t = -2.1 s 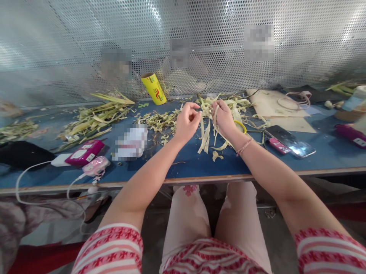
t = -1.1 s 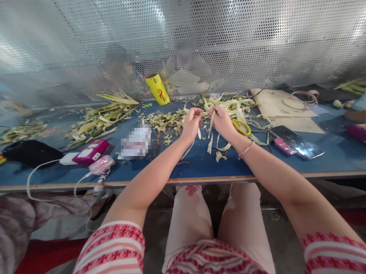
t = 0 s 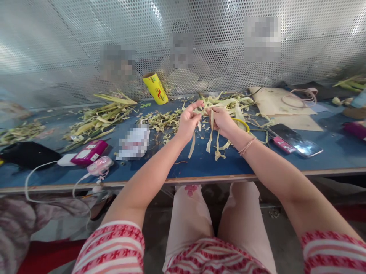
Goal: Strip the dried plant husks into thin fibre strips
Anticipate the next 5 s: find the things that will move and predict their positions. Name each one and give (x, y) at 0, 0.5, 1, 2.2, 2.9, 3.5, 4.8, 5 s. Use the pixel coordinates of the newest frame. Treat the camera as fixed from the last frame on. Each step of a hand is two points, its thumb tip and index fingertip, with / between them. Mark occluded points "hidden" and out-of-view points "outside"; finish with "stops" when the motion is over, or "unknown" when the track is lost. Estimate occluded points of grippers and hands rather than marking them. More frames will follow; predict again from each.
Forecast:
pale dried husk with long split strands: (206, 113) (208, 115) (206, 115) (196, 111) (198, 122) (197, 122) (204, 111) (204, 110)
left hand: (203, 113)/(204, 101) (207, 119)/(210, 112) (198, 110)/(195, 99) (187, 108)/(181, 108) (193, 118)/(198, 116) (199, 109)/(198, 116) (197, 106)/(201, 111) (207, 112)/(203, 111)
right hand: (201, 106)/(210, 114) (202, 112)/(209, 116) (218, 92)/(209, 107) (212, 119)/(210, 118) (201, 133)/(198, 135) (201, 123)/(199, 126) (207, 107)/(203, 105) (206, 110)/(201, 110)

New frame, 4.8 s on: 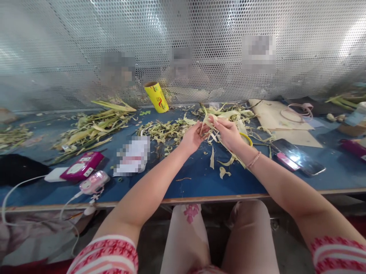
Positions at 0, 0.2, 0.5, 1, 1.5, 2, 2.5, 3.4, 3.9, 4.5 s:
left hand: (201, 119)/(205, 124) (212, 127)/(208, 125) (215, 132)/(209, 129) (206, 135)/(208, 134) (205, 135)/(207, 137) (210, 130)/(208, 129) (211, 136)/(207, 133) (210, 128)/(205, 131) (208, 128)/(206, 129) (211, 132)/(208, 133)
right hand: (213, 122)/(208, 119) (212, 125)/(206, 124) (212, 125)/(205, 122) (213, 133)/(204, 127) (213, 130)/(204, 127) (220, 125)/(205, 122) (220, 123)/(207, 123) (217, 126)/(209, 129) (217, 128)/(208, 131) (215, 128)/(209, 130)

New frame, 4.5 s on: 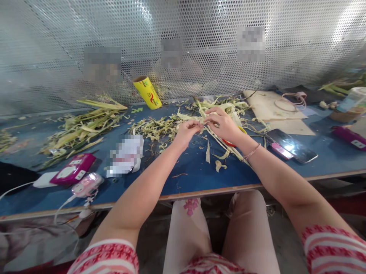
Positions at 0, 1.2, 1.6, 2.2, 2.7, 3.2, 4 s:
pale dried husk with long split strands: (204, 123) (202, 131) (203, 130) (204, 126) (204, 126) (205, 123) (204, 130)
left hand: (205, 126)/(202, 128) (204, 123)/(200, 128) (205, 123)/(200, 128) (204, 121)/(200, 126) (206, 122)/(200, 127) (206, 125)/(201, 126) (212, 136)/(210, 136)
right hand: (209, 122)/(203, 124) (207, 136)/(202, 132) (206, 138)/(202, 136) (204, 129)/(208, 128) (209, 129)/(210, 123) (209, 121)/(211, 122) (207, 127)/(198, 124)

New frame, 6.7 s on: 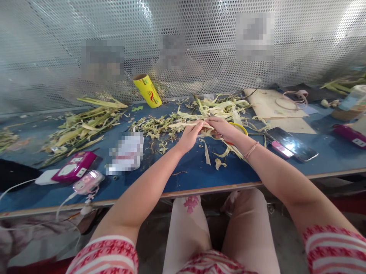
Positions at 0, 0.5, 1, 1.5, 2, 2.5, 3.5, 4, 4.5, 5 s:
left hand: (204, 121)/(210, 130) (206, 122)/(211, 130) (198, 116)/(204, 123) (201, 115)/(205, 125) (201, 115)/(205, 125) (206, 121)/(209, 131) (204, 122)/(208, 128) (204, 120)/(206, 129) (204, 119)/(202, 129) (202, 120)/(201, 129)
right hand: (204, 123)/(206, 126) (203, 120)/(210, 126) (205, 118)/(208, 122) (206, 117)/(208, 121) (202, 117)/(207, 122) (216, 101)/(215, 106) (203, 112)/(214, 119) (199, 117)/(212, 122) (197, 119)/(207, 121) (200, 120)/(207, 121)

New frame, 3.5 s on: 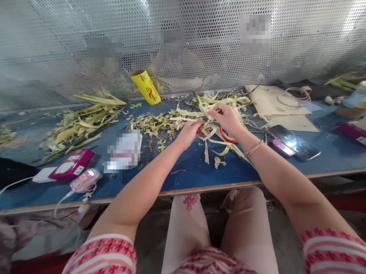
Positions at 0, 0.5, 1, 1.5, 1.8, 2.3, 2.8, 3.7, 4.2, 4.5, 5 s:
pale dried husk with long split strands: (206, 120) (204, 121) (201, 120) (201, 121) (203, 119) (197, 114) (199, 115) (202, 116) (206, 114) stops
left hand: (203, 119)/(207, 125) (204, 118)/(206, 127) (204, 117)/(202, 127) (202, 117)/(201, 127) (202, 117)/(204, 127) (190, 109)/(195, 119) unknown
right hand: (202, 109)/(214, 116) (199, 114)/(211, 119) (196, 116)/(206, 118) (199, 118)/(206, 119) (202, 120)/(205, 122) (204, 114)/(205, 117) unknown

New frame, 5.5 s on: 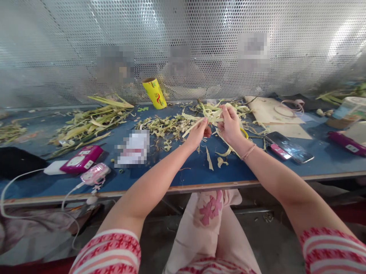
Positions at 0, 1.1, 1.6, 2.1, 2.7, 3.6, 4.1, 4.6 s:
left hand: (207, 113)/(210, 126) (206, 117)/(206, 124) (207, 121)/(208, 125) (207, 114)/(208, 130) (206, 112)/(214, 128) (208, 115)/(213, 126) (205, 120)/(203, 123) (208, 112)/(202, 121)
right hand: (223, 103)/(219, 108) (210, 111)/(214, 118) (223, 103)/(222, 108) (218, 106)/(218, 112) (217, 106)/(216, 112) (211, 111)/(212, 117) (207, 114)/(212, 122) (219, 105)/(220, 112)

